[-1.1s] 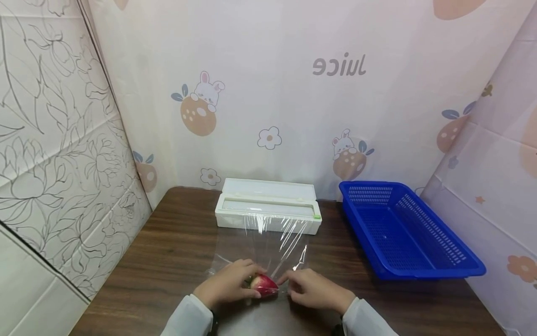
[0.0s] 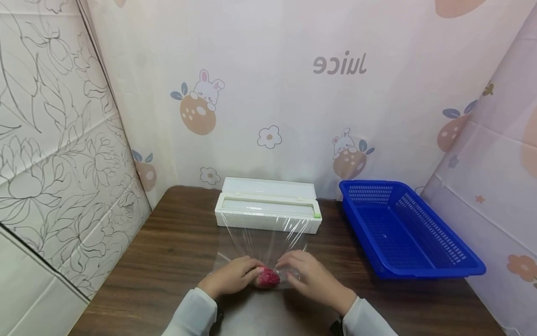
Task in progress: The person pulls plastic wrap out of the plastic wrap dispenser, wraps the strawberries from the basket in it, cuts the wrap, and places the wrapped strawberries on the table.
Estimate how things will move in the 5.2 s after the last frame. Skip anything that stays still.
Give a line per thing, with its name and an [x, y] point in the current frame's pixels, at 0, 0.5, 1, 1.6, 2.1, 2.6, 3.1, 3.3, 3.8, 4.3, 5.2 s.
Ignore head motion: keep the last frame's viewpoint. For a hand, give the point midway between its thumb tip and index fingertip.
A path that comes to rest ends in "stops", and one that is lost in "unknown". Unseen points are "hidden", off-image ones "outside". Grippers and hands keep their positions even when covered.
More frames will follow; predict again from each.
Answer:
red strawberry: [266, 277] [265, 275] [262, 273] [265, 269] [264, 265] [265, 264] [266, 257] [267, 254] [267, 251] [267, 247] [267, 244]
clear plastic wrap sheet: [263, 250] [263, 248] [263, 246] [264, 242] [264, 241] [265, 241] [266, 238] [267, 236] stops
left hand: [271, 272] [268, 268] [264, 264] [265, 265] [270, 271] [271, 266] [272, 257] [272, 255] [272, 252] [270, 248] [272, 246]
right hand: [290, 272] [273, 281] [269, 278] [271, 271] [272, 267] [274, 263] [280, 261] [284, 259] [273, 254] [272, 252] [275, 246]

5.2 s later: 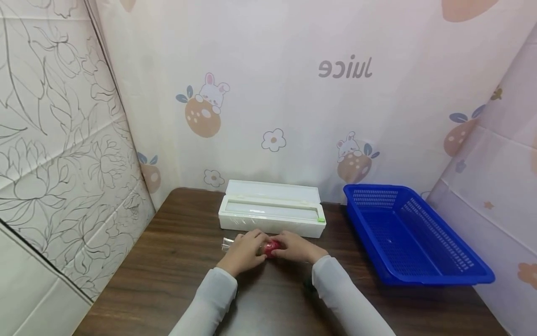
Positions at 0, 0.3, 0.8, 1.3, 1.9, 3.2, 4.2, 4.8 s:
left hand: [276, 250] [276, 247] [276, 243] [274, 241] [251, 214] [234, 210] stops
right hand: [279, 249] [288, 246] [301, 245] [296, 238] [298, 239] [323, 219] stops

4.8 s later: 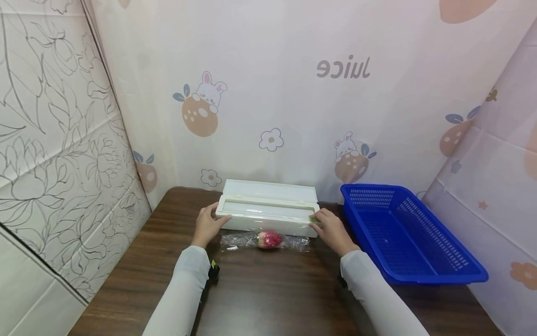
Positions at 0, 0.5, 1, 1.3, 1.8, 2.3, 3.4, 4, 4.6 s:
green slide cutter: [312, 217] [309, 217] [305, 217] [304, 217] [303, 216] [300, 219] [290, 217] stops
right hand: [318, 223] [316, 223] [313, 221] [311, 221] [308, 222] [306, 225] [301, 223] [294, 223] [292, 223]

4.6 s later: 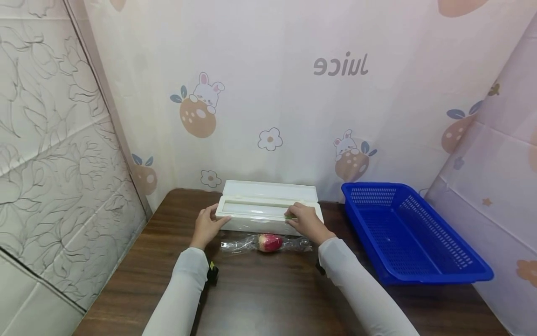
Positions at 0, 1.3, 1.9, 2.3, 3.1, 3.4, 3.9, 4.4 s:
green slide cutter: [288, 215] [278, 214] [273, 214] [269, 214] [262, 213] [262, 213] [257, 213] [251, 213]
right hand: [294, 221] [283, 216] [279, 219] [276, 218] [271, 216] [268, 217] [264, 218] [261, 215]

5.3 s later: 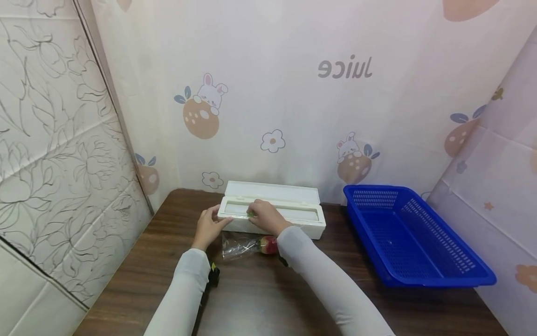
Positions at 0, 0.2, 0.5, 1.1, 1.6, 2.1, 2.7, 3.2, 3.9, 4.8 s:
green slide cutter: [250, 214] [248, 214] [245, 215] [242, 214] [240, 213] [239, 213] [234, 213] [230, 212] [227, 213] [222, 214]
right hand: [255, 218] [255, 218] [254, 217] [252, 216] [247, 217] [247, 217] [244, 215] [238, 214] [235, 214] [232, 216]

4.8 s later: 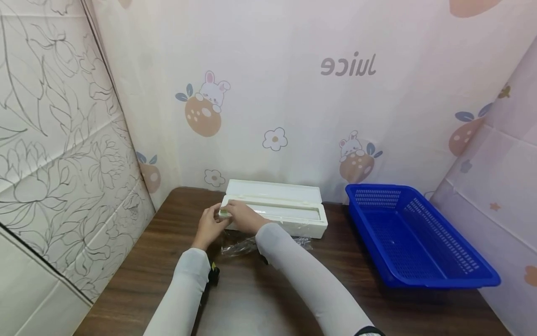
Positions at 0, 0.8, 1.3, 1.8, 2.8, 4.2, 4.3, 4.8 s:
red strawberry: [267, 245] [267, 245] [269, 243] [270, 242] [271, 258] [273, 264] stops
clear plastic wrap sheet: [249, 245] [249, 245] [264, 241] [268, 239] [270, 246] [271, 261] stops
left hand: [234, 212] [236, 210] [259, 235] [270, 241] [274, 254] [277, 264] [278, 263] [278, 259]
right hand: [233, 215] [255, 205] [280, 232] [285, 241] [285, 256] [287, 259] stops

